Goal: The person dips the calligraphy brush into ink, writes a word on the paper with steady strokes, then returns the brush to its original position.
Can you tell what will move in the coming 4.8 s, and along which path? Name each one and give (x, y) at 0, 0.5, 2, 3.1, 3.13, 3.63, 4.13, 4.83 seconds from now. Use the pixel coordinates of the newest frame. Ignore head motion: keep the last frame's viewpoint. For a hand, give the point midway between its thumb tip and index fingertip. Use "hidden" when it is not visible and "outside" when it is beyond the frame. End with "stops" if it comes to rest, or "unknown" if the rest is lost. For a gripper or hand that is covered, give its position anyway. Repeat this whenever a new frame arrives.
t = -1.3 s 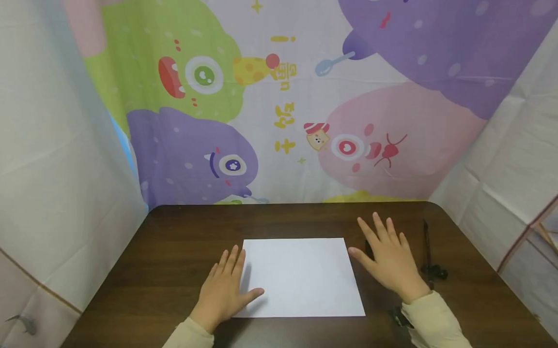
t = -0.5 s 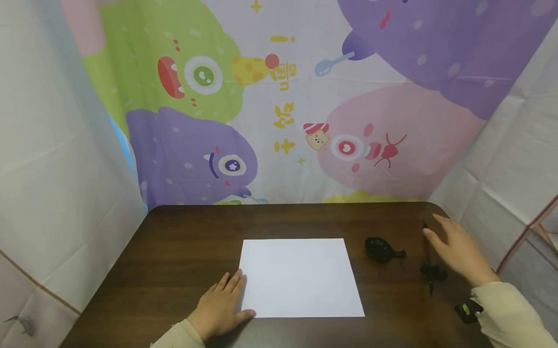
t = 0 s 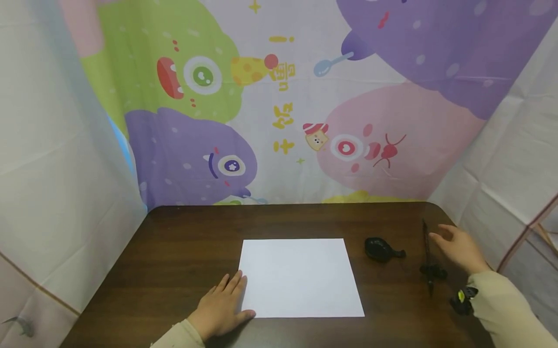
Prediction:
dark calligraphy brush: (427, 254) (428, 253) (429, 254) (433, 212) (433, 211) (417, 195) (405, 207) (404, 214)
right hand: (424, 226) (424, 233) (417, 241) (421, 204) (420, 203) (404, 193) (392, 206) (391, 213)

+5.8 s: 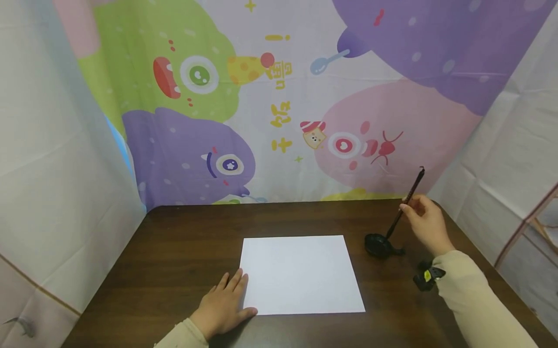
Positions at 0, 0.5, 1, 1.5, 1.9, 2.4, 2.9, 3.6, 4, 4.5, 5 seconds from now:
dark calligraphy brush: (403, 209) (402, 197) (373, 182) (327, 181) (300, 194) (277, 205) (266, 211) (259, 217) (257, 222) (254, 227) (253, 233)
right hand: (393, 202) (393, 193) (361, 185) (318, 186) (294, 194) (273, 204) (263, 210) (256, 215) (253, 221) (251, 225) (250, 231)

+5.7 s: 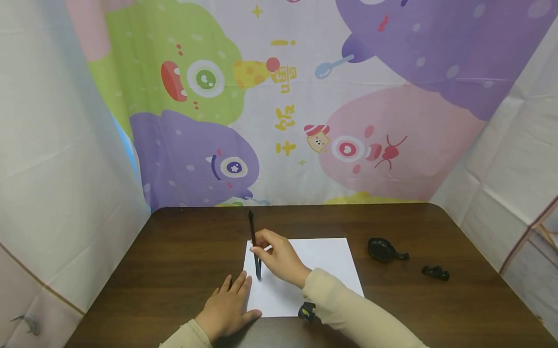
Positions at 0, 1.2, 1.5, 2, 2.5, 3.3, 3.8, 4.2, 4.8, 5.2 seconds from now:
dark calligraphy brush: (255, 245) (267, 219) (269, 221) (270, 222) (270, 225) (272, 231) (272, 234) (273, 235) (273, 230) (272, 227)
right hand: (251, 242) (262, 217) (265, 219) (265, 220) (265, 224) (267, 231) (268, 234) (268, 234) (268, 229) (267, 227)

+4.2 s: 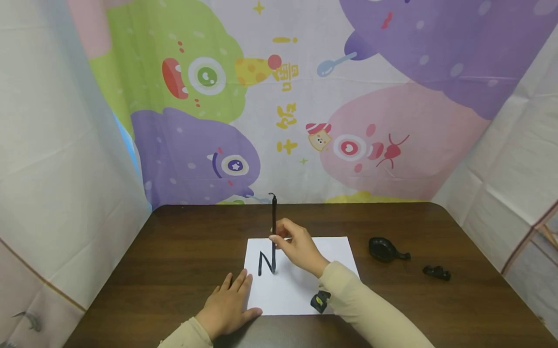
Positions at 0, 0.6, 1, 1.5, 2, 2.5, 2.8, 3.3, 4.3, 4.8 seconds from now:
dark calligraphy brush: (274, 234) (274, 228) (273, 226) (275, 223) (275, 220) (276, 217) (277, 216) (279, 214) (282, 218) (282, 222)
right hand: (269, 232) (269, 228) (268, 225) (269, 223) (270, 220) (271, 215) (272, 214) (274, 212) (276, 217) (276, 220)

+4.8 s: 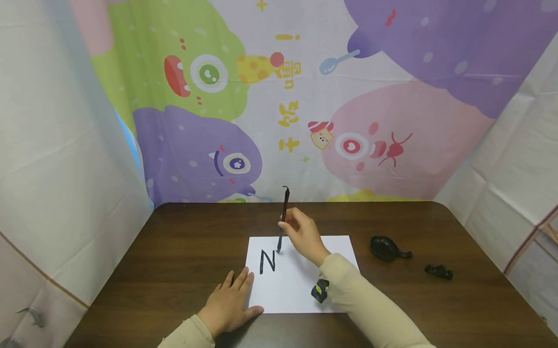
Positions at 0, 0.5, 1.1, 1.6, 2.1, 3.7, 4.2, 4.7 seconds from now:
dark calligraphy brush: (283, 220) (285, 224) (287, 230) (289, 232) (291, 230) (293, 221) (294, 218) (294, 214)
right hand: (277, 219) (279, 223) (281, 230) (283, 232) (285, 230) (287, 220) (288, 216) (289, 213)

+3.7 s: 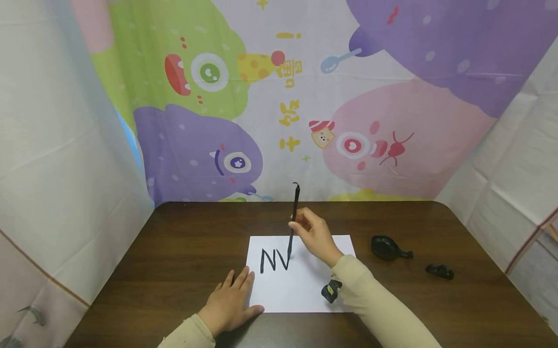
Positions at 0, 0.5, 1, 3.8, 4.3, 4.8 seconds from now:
dark calligraphy brush: (294, 220) (295, 218) (295, 214) (298, 225) (298, 229) (297, 233)
right hand: (287, 219) (289, 216) (290, 212) (292, 225) (290, 229) (291, 233)

